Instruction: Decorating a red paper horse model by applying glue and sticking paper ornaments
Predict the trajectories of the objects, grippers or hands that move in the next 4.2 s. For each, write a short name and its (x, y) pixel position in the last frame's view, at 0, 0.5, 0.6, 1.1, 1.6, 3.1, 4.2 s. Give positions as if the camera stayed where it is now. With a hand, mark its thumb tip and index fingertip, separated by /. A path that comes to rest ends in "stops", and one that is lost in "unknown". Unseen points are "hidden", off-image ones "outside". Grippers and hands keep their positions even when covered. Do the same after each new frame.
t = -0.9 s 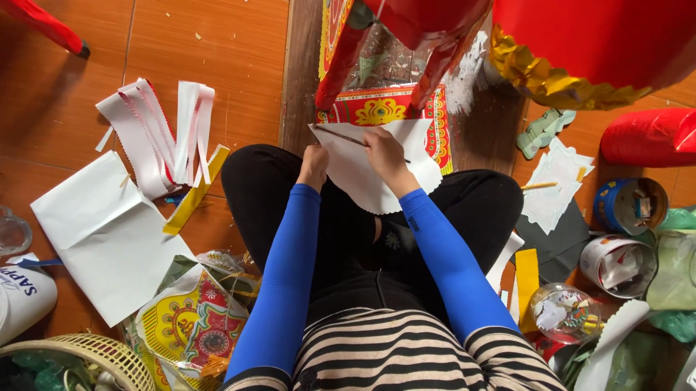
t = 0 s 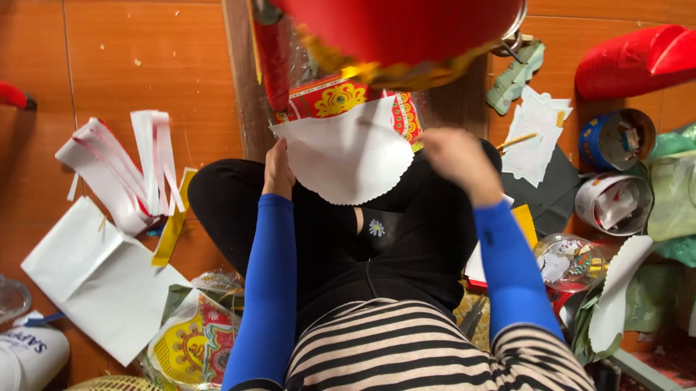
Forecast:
scalloped paper ornament with white back: (346, 155) (350, 172) (353, 173) (357, 172) (368, 159) (268, 19) hidden
thin wooden glue stick: (398, 133) (439, 129) (429, 124) (495, 43) (525, 27) stops
left hand: (282, 135)/(282, 139) (295, 160)/(281, 144) (296, 163)/(281, 144) (308, 163)/(303, 143) (366, 161)/(353, 133) outside outside
right hand: (422, 151)/(421, 148) (449, 128)/(448, 130) (443, 124)/(442, 128) (503, 64)/(502, 61) (354, 113)/(361, 115) outside (471, 12)/(464, 15)

